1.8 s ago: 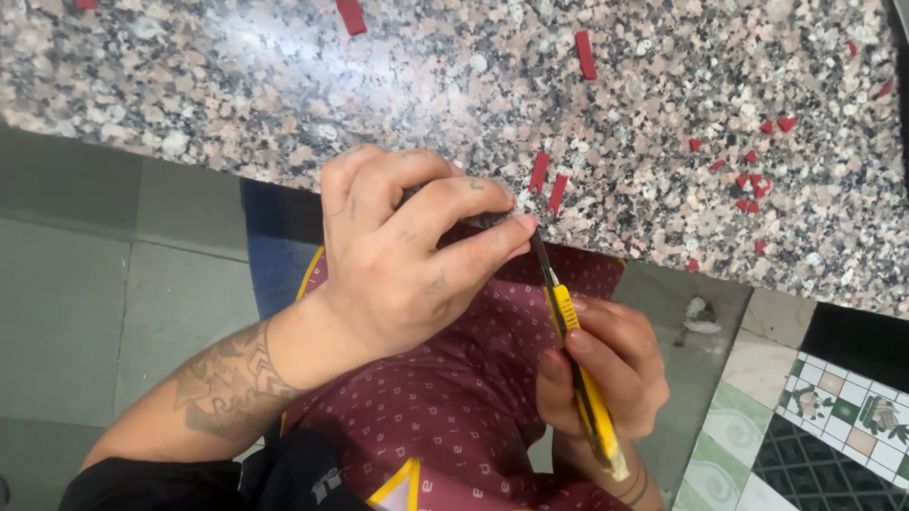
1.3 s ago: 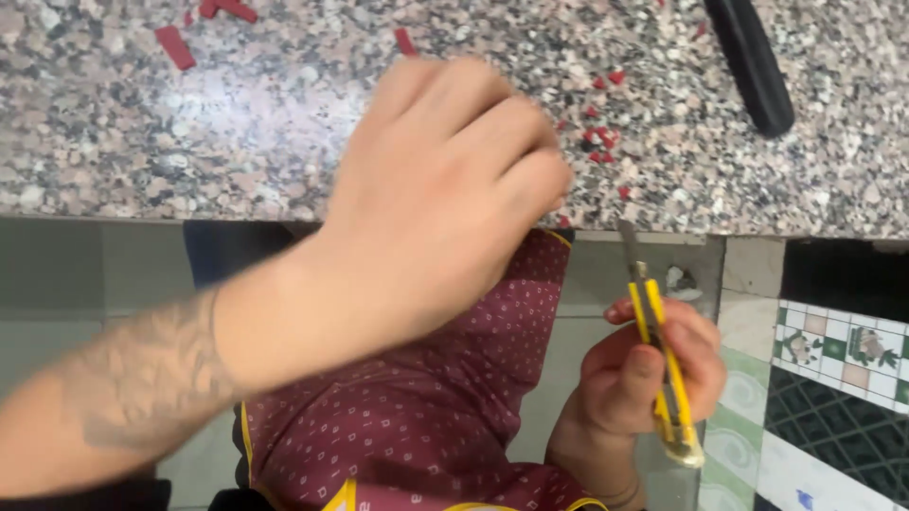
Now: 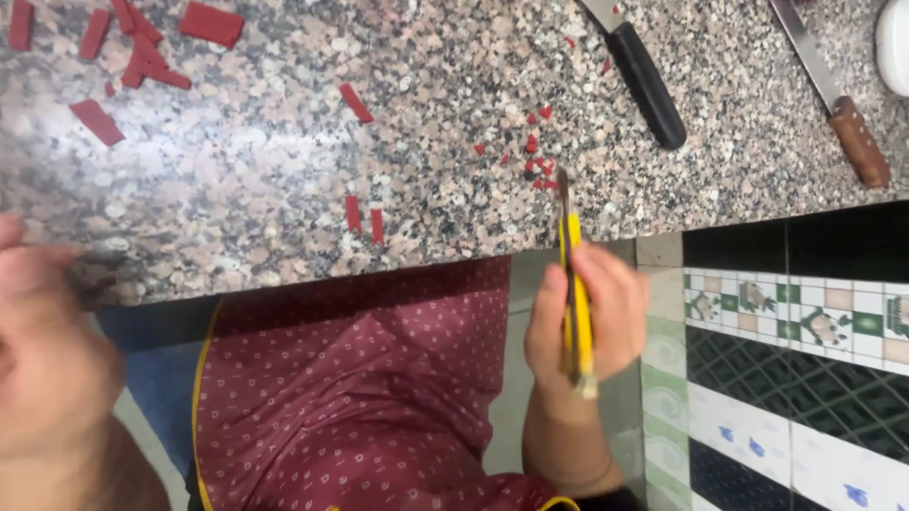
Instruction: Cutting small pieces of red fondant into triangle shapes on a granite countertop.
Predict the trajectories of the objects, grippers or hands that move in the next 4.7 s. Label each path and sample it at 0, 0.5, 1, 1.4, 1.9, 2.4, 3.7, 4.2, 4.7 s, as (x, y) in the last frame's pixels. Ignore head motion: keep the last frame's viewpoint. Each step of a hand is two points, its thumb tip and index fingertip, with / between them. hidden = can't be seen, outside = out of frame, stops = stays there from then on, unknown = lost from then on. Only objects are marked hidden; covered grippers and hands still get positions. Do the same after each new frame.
yellow utility knife: (575, 291) (665, 149) (674, 160) (702, 204) (704, 70) (641, 80) stops
red fondant strip: (376, 226) (376, 226) (376, 226) (376, 226) (376, 226) (376, 226) (376, 226) (376, 226) (364, 243)
small red fondant scraps: (535, 156) (535, 156) (535, 156) (535, 156) (535, 156) (535, 156) (524, 176) (448, 109) (448, 109)
right hand: (559, 266)/(585, 253) (646, 137)/(668, 123) (639, 156)/(650, 132) (682, 203)/(695, 167) (731, 67)/(718, 44) (594, 61)/(571, 29) (558, 247)/(545, 230) (556, 135)/(560, 134) (397, 230)/(355, 232)

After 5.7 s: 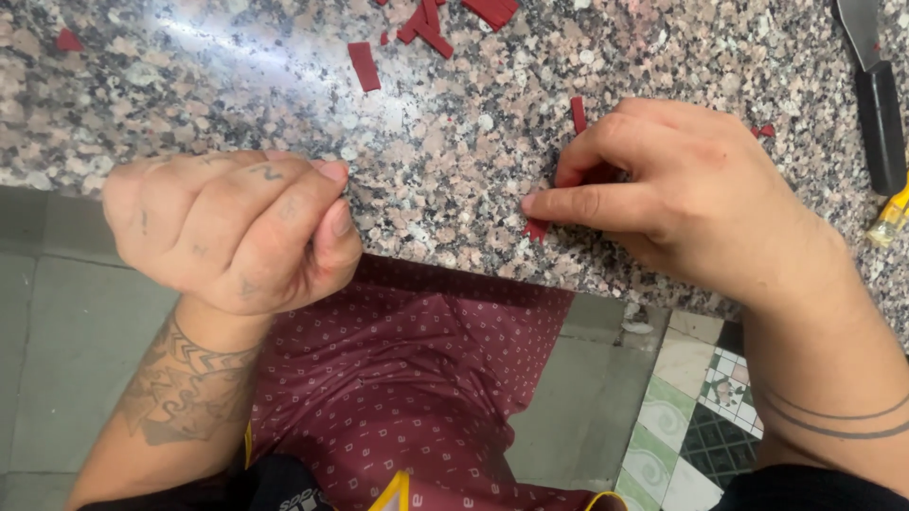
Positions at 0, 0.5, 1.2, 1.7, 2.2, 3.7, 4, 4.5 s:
yellow utility knife: (892, 216) (892, 216) hidden hidden hidden (773, 316) hidden hidden
red fondant strip: (533, 227) (531, 230) (508, 161) outside outside stops
red fondant strip: (540, 231) (537, 234) (514, 171) outside outside stops
left hand: (344, 189)/(342, 172) (350, 193)/(348, 175) (354, 206)/(357, 189) (330, 230)/(333, 214) (392, 232)/(388, 227) (381, 220)/(379, 212) unknown
right hand: (597, 204)/(536, 197) (563, 223)/(540, 208) (537, 158)/(529, 124) outside outside (798, 317)/(784, 298) (773, 311)/(741, 296) (788, 309)/(753, 295)

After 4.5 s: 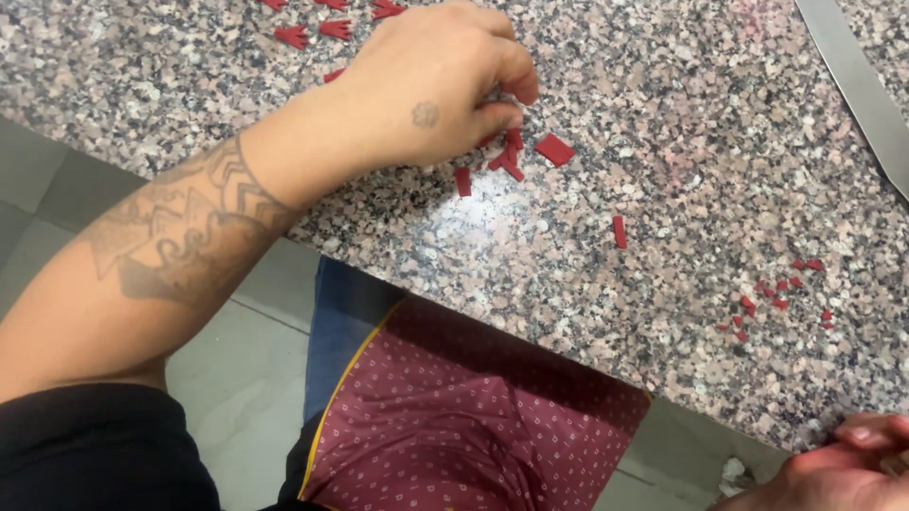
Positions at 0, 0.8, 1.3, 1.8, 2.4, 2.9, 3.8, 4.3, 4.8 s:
yellow utility knife: hidden hidden hidden hidden outside (747, 450) (800, 489) outside outside
red fondant strip: (476, 120) (476, 120) (461, 124) (475, 140) (558, 315) (569, 325) (563, 316) (558, 314) (558, 330)
left hand: (511, 117)/(523, 93) (450, 122)/(442, 112) (452, 134)/(447, 130) (464, 146)/(450, 133) (544, 318)/(547, 302) (555, 321)/(565, 307) (559, 317)/(556, 297) (549, 328)/(552, 305) (548, 338)/(543, 316)
right hand: outside/(875, 442) (891, 493)/(863, 464) outside/(889, 469) outside/(882, 469) (906, 510)/outside outside/(743, 505) outside outside outside

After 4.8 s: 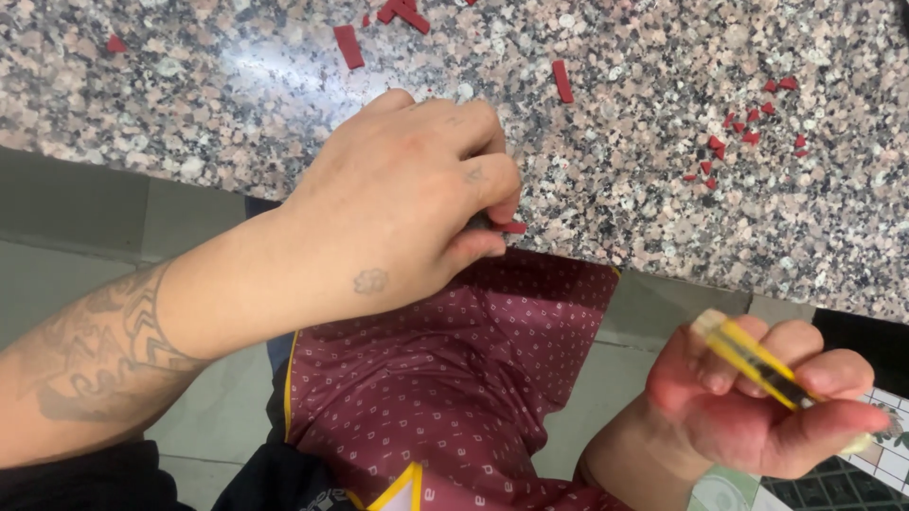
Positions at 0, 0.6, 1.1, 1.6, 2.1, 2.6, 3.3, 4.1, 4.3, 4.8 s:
yellow utility knife: (767, 369) (628, 369) (591, 371) (573, 368) (566, 364) (565, 361) (569, 368) (559, 367) stops
red fondant strip: (511, 226) (508, 242) (502, 243) (516, 236) (518, 235) (520, 235) (521, 238) (504, 240) stops
left hand: (498, 243)/(489, 218) (498, 242)/(497, 225) (496, 245)/(493, 225) (503, 238)/(496, 222) (503, 236)/(493, 223) (504, 238)/(494, 223) (506, 236)/(497, 222) (498, 223)/(500, 215) (499, 222)/(497, 218) (490, 223)/(487, 225)
right hand: (881, 429)/(794, 393) (633, 424)/(645, 362) (563, 384)/(605, 352) (545, 363)/(572, 348) (537, 356)/(558, 340) (539, 353)/(558, 336) (545, 360)/(562, 344) (534, 359)/(552, 342) stops

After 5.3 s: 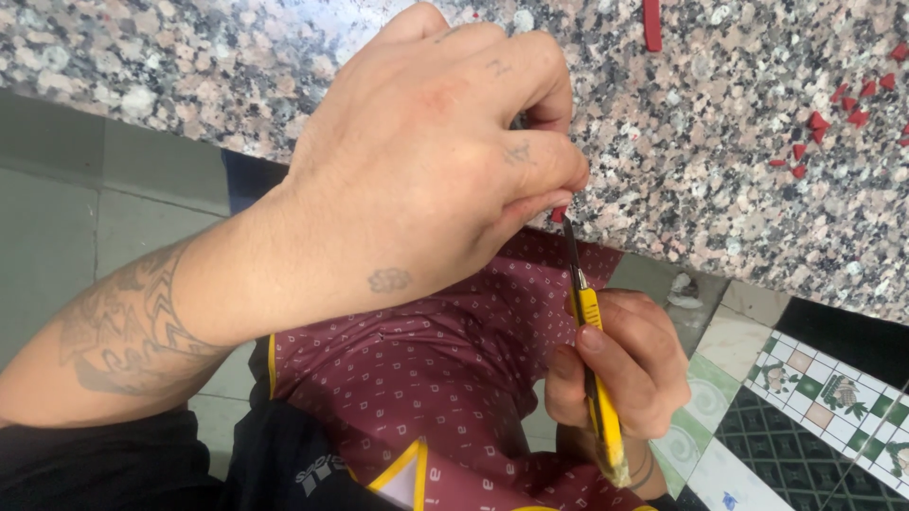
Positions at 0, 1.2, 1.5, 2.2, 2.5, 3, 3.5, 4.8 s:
yellow utility knife: (594, 358) (740, 394) (740, 371) (710, 377) (714, 377) (705, 377) (576, 399) (588, 359)
red fondant strip: (558, 213) (566, 196) (612, 41) stops
red fondant strip: (652, 23) (652, 23) (652, 23) (600, 38) (605, 58) (589, 120) (568, 199) (551, 202)
left hand: (553, 192)/(541, 198) (553, 172)/(562, 165) outside (594, 26)/outside (605, 9)/(608, 4) (559, 236)/(580, 204) (525, 219)/(547, 185) (544, 204)/(535, 187)
right hand: (564, 344)/(590, 327) (717, 399)/(775, 369) (725, 362)/(763, 331) (693, 364)/(725, 333) (697, 368)/(736, 335) (679, 370)/(715, 329) (543, 373)/(559, 377) (551, 349)/(584, 325)

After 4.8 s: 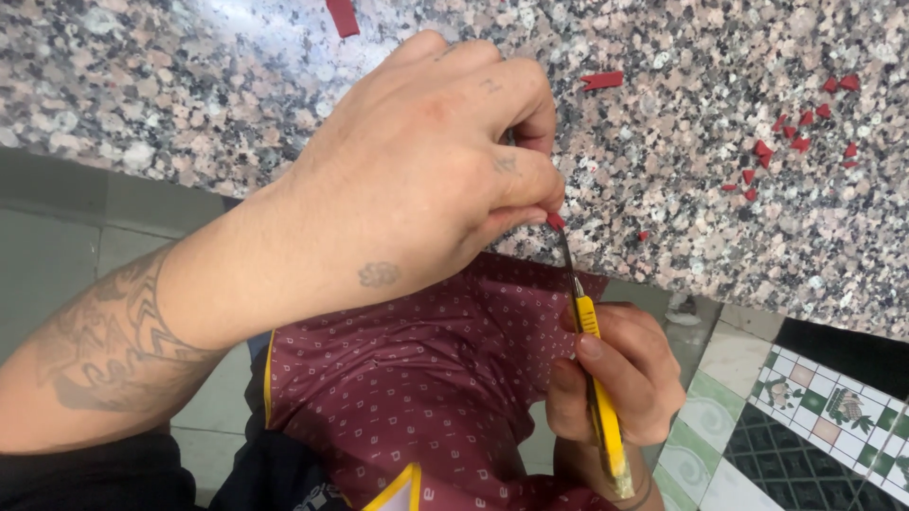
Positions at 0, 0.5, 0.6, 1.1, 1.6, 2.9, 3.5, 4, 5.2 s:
yellow utility knife: (596, 369) (589, 364) (587, 364) (612, 374) (610, 391) (585, 372) (673, 383) (749, 392) outside
red fondant strip: (554, 220) (554, 220) (554, 220) (569, 227) (570, 234) (547, 243) (552, 231) hidden (549, 221)
left hand: (547, 222)/(538, 207) (547, 222)/(540, 207) (548, 222)/(542, 208) (549, 236)/(549, 200) (564, 234)/(539, 203) (550, 230)/(533, 197) (573, 227)/(550, 187) (646, 344)/(678, 218) (381, 141)/(349, 80)
right hand: (560, 360)/(591, 336) (554, 352)/(584, 328) (557, 351)/(584, 327) (581, 370)/(612, 346) (579, 394)/(606, 366) (556, 376)/(585, 351) (644, 393)/(677, 357) (680, 374)/(709, 336) (684, 282)/(721, 154)

